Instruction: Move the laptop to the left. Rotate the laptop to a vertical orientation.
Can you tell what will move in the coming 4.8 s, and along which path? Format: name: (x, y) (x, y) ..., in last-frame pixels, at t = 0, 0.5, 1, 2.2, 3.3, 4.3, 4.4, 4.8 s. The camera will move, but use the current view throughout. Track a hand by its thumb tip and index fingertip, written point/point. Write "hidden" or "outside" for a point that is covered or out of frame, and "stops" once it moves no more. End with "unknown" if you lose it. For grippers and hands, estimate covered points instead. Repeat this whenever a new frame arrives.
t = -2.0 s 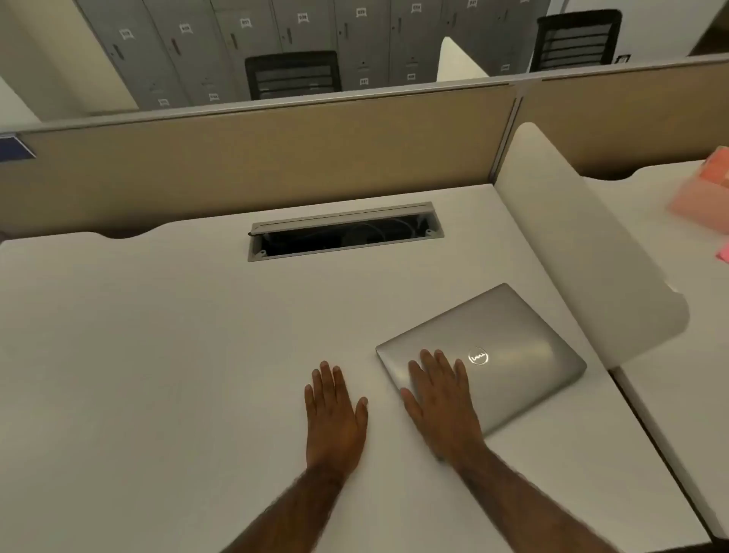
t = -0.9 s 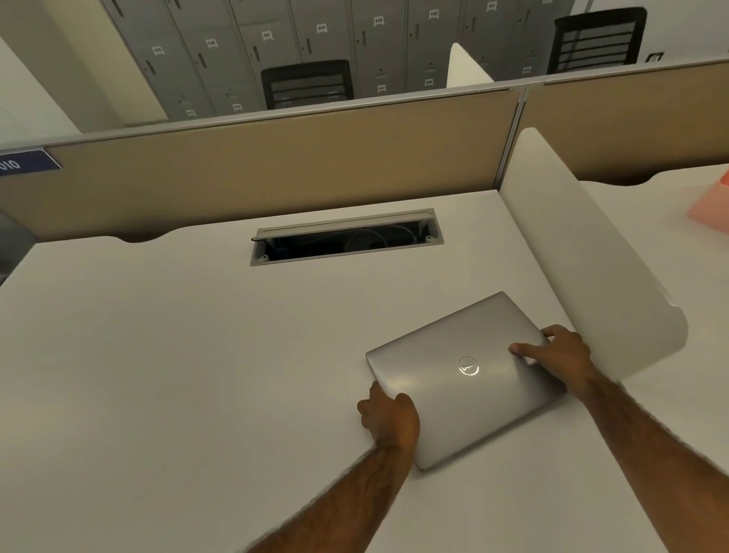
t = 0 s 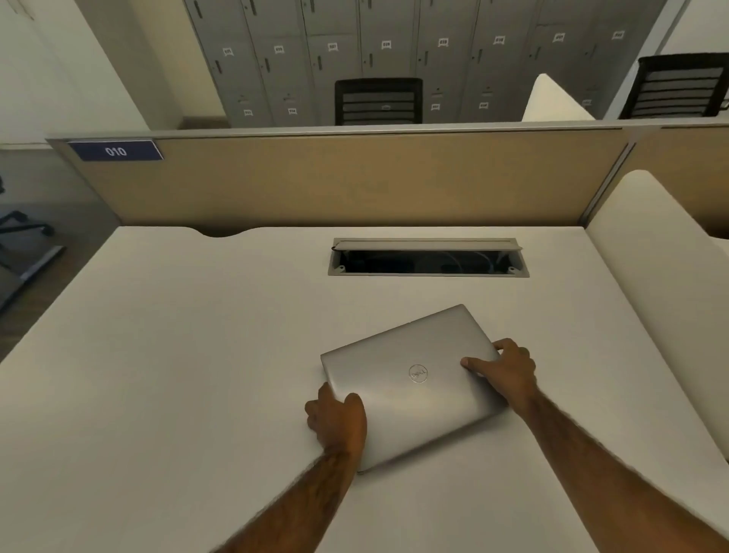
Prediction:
silver Dell laptop: (418, 373) (344, 355) (336, 357) (336, 357) (330, 355) stops
left hand: (349, 401)/(333, 387) (278, 384)/(268, 376) (271, 384)/(261, 375) (337, 334)/(328, 314) (304, 343)/(291, 345) (297, 345)/(293, 352) (296, 347)/(294, 354) (297, 352)/(294, 351)
right hand: (461, 361)/(491, 351) (388, 341)/(418, 331) (383, 347)/(412, 338) (336, 388)/(356, 386) (358, 365)/(365, 355) (370, 365)/(383, 367) (372, 367)/(387, 366) (373, 373)/(387, 370)

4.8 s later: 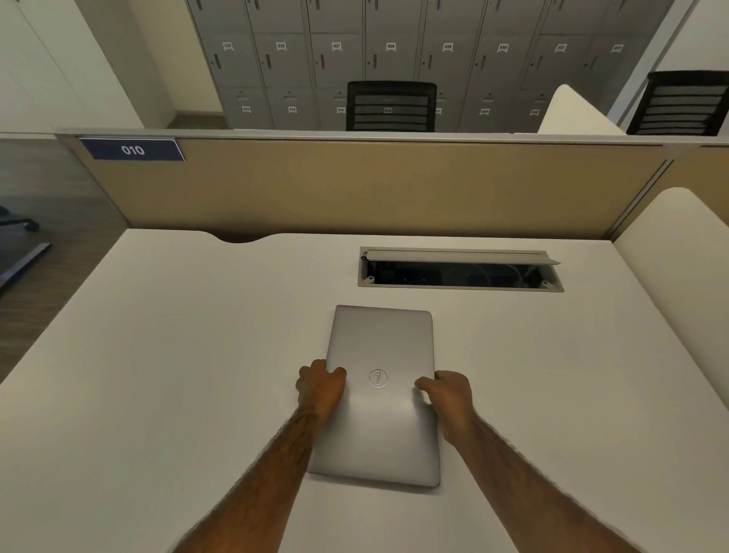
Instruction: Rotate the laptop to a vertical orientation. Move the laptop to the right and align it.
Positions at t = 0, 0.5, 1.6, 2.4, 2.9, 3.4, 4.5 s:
silver Dell laptop: (377, 379) (376, 382) (373, 379) (372, 380) (393, 373) (405, 373) (409, 371)
left hand: (339, 371)/(332, 369) (341, 393)/(325, 393) (314, 374)/(281, 366) (323, 330)/(320, 327) (325, 355)/(318, 351) (335, 376)/(328, 371) (344, 381)/(330, 372)
right hand: (421, 394)/(439, 392) (426, 378)/(431, 369) (449, 378)/(451, 368) (431, 425)/(437, 423) (456, 372)/(470, 367) (462, 354)/(475, 351) (470, 367)/(477, 357)

